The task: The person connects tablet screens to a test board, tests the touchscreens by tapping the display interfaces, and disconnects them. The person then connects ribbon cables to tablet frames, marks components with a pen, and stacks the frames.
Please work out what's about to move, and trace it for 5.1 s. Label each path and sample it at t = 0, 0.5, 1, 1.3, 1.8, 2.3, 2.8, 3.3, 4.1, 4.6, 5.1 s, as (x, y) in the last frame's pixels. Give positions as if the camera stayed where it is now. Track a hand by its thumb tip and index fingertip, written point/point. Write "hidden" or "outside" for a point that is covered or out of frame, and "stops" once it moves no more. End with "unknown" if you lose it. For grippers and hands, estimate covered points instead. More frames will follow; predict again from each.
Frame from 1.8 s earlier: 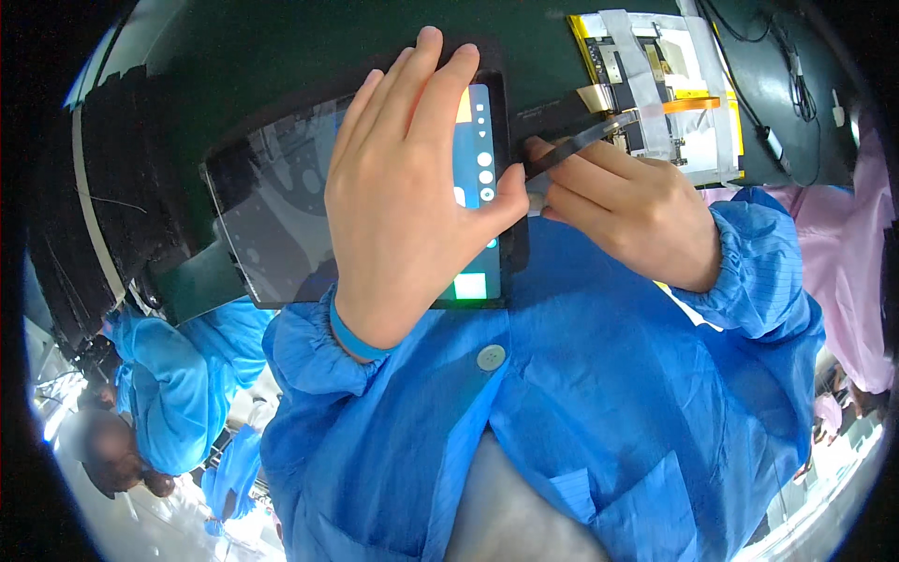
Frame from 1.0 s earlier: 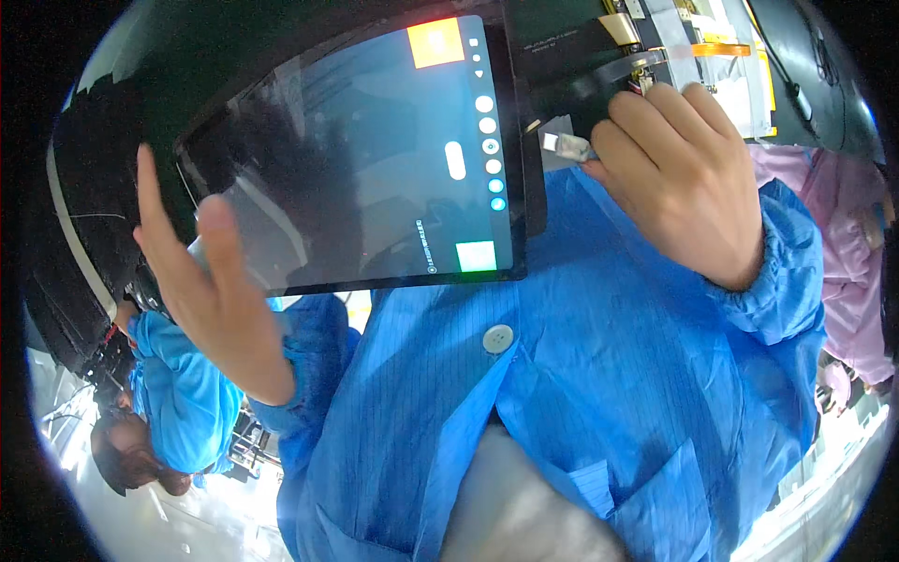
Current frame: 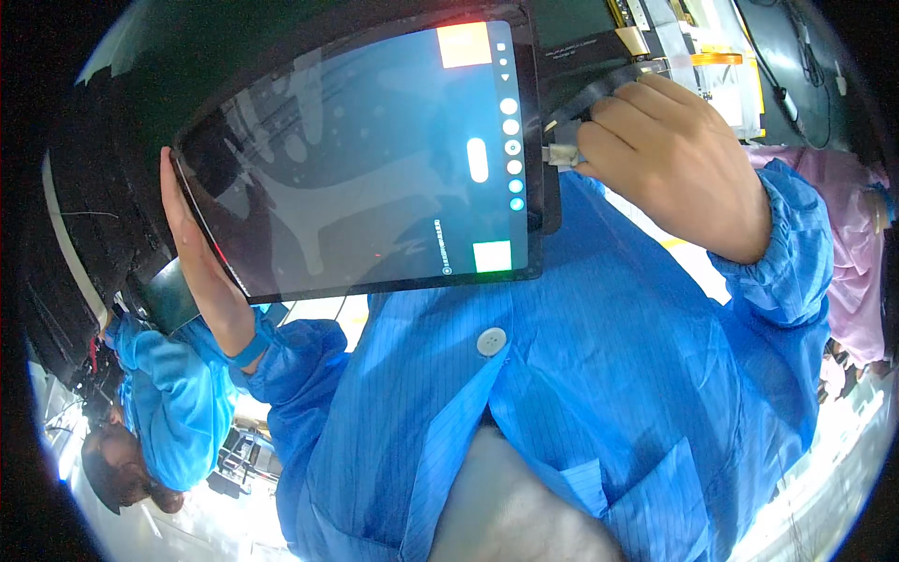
tablet screen with ribbon cables: (368, 162) (355, 190) (356, 196) (353, 195) (349, 189) (356, 170) stops
white USB cable: (565, 155) (534, 172) (550, 168) (550, 171) (544, 161) (631, 152) (643, 198) (669, 186) (669, 186) (669, 186) hidden
left hand: (176, 219)/(168, 154) (202, 218)/(168, 174) (480, 151)/(454, 60) (477, 157)/(456, 69) (480, 148)/(447, 72) (440, 192)/(416, 88) (498, 262)/(483, 221) (412, 315)/(394, 254) (222, 429)/(129, 219) (535, 97)/(583, 56) (589, 76)/(621, 71)
right hand: (587, 173)/(600, 149) (545, 196)/(547, 173) (557, 192)/(547, 170) (559, 194)/(545, 175) (556, 192)/(548, 174) (609, 181)/(616, 172) (694, 180)/(659, 199) (619, 24)/(597, 32) (583, 18)/(562, 47) (558, 47)/(528, 33) (658, 112)/(630, 88)

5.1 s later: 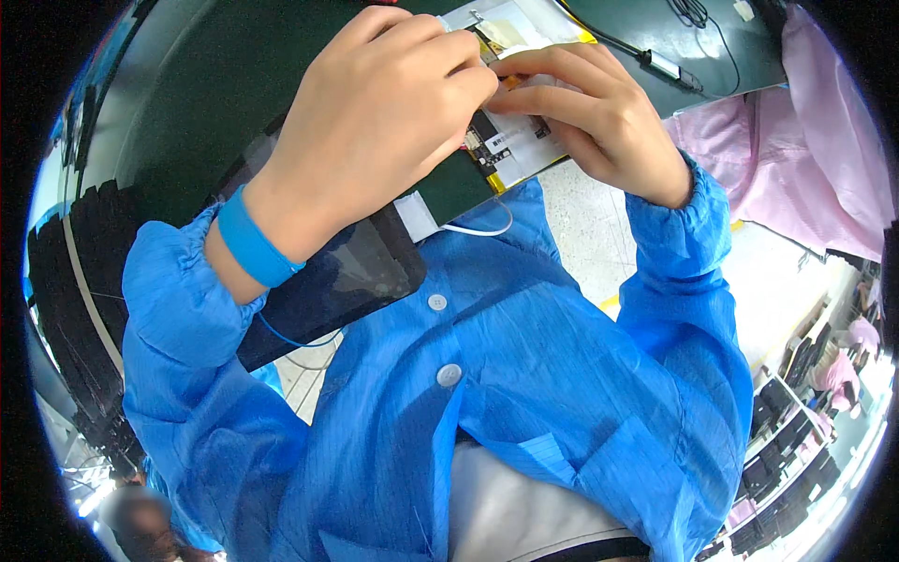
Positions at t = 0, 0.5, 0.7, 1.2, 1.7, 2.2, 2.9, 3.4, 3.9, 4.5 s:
tablet screen with ribbon cables: (320, 256) (320, 256) (320, 256) (320, 256) (281, 247) (154, 305) (213, 263) (190, 282) stops
red pen: outside outside outside outside outside outside outside outside (551, 286) (565, 273)
left hand: (453, 106)/(479, 87) (485, 96)/(471, 89) (496, 80)/(486, 75) (360, 115)/(368, 15) (321, 346)/(282, 290) (140, 429)/(103, 420) (223, 200)/(243, 153) (144, 325)/(123, 273) (185, 347)/(178, 325) (155, 416)/(139, 366)
right hand: (552, 115)/(505, 100) (546, 120)/(511, 102) (547, 116)/(507, 101) (543, 115)/(486, 94) (444, 242)/(382, 213) (292, 192)/(153, 119) (293, 231)/(165, 181) outside/(230, 1) (331, 259)/(344, 240) (349, 227)/(376, 238)

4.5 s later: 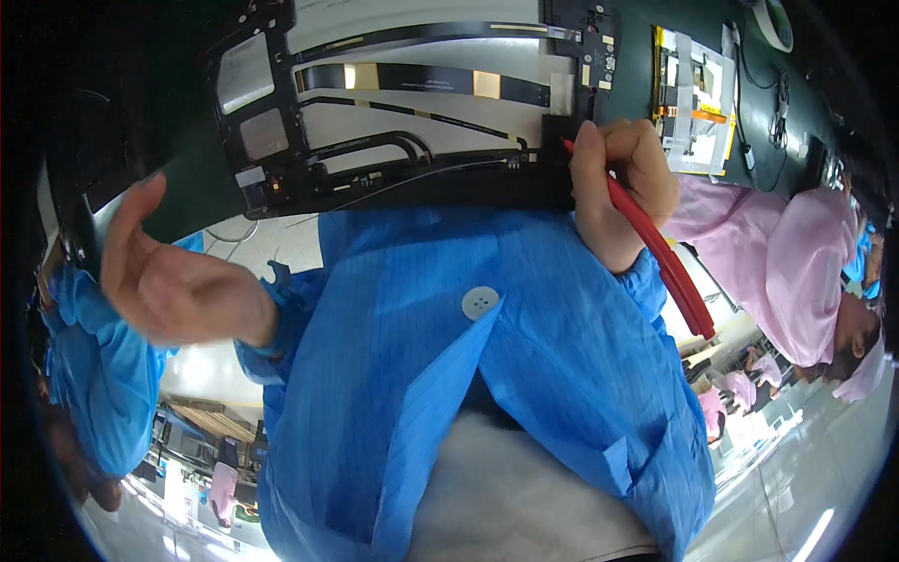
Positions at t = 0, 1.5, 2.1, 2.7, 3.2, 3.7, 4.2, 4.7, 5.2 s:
tablet screen with ribbon cables: (414, 91) (394, 89) (439, 35) hidden hidden hidden hidden hidden hidden
red pen: (649, 236) (641, 204) (682, 180) hidden hidden hidden hidden hidden hidden
black foam pad: (464, 190) (425, 199) (427, 176) hidden hidden hidden hidden hidden hidden
left hand: (144, 287)/(116, 186) (195, 92)/(200, 37) (145, 92)/outside unknown
right hand: (568, 126)/(588, 151) (636, 133)/(616, 107) (649, 109)/(717, 94) unknown

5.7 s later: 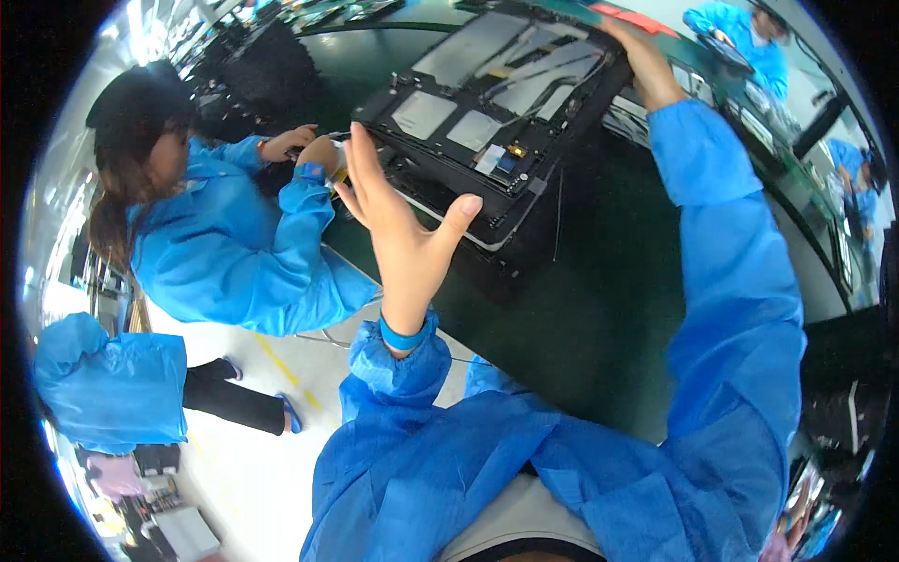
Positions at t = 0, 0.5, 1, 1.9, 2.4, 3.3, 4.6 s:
tablet screen with ribbon cables: (492, 98) (678, 327) (625, 367) (675, 351) (652, 348) (653, 358) (648, 376)
black foam pad: (541, 157) (671, 409) (597, 416) (591, 421) stops
left hand: (489, 198)/(356, 132) (600, 392)/(585, 243) (566, 311)/(576, 257) (627, 395)/(671, 316) (610, 368)/(628, 357) (563, 283)/(569, 266) (583, 257)/(599, 257)
right hand: (600, 16)/(585, 18) (803, 339)/(792, 322) (672, 433)/(697, 413) (635, 392)/(652, 364) (633, 402)/(646, 363) (692, 418)/(693, 409) (678, 430)/(681, 417)

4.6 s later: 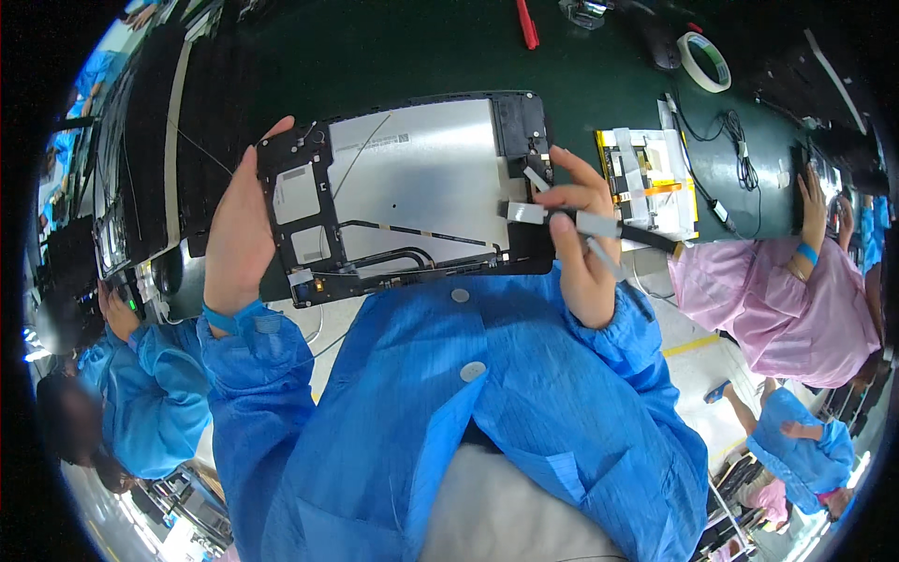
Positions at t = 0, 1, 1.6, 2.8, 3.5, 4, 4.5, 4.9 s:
tablet screen with ribbon cables: (407, 194) (428, 244) (428, 191) (434, 197) stops
left hand: (255, 152)/(292, 124) (285, 266)/(302, 240) (378, 251)/(375, 168) (627, 189)/(607, 184) (579, 182)/(567, 186) stops
right hand: (552, 215)/(542, 196) (619, 164)/(582, 120) (579, 186)/(587, 148) (634, 232)/(653, 190) (640, 217)/(648, 187) (625, 220)/(622, 193) unknown

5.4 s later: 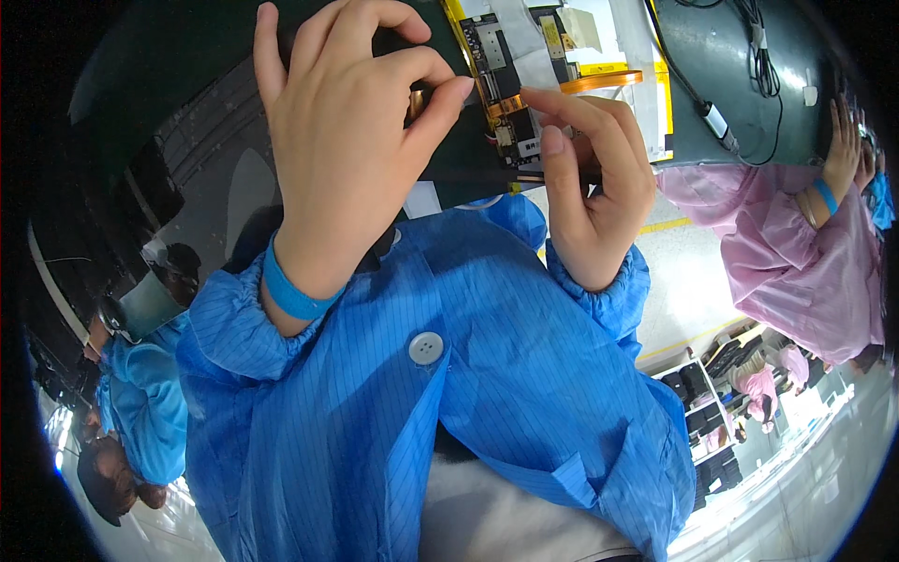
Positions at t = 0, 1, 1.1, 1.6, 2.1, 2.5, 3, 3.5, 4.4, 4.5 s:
left hand: (454, 79)/(427, 91) (457, 75)/(429, 87) (454, 73)/(430, 73) (511, 167)/(527, 148) (494, 116)/(504, 101) (508, 138)/(520, 121) (450, 122)/(460, 106) (447, 119)/(452, 106) (463, 112)/(461, 105) (461, 112)/(459, 105)
right hand: (547, 132)/(532, 99) (518, 139)/(494, 91) (519, 139)/(493, 90) (591, 151)/(616, 87) (535, 114)/(569, 42) (568, 113)/(594, 52) (588, 116)/(597, 63) (587, 119)/(591, 69) (567, 150)/(516, 103) (566, 150)/(519, 103)

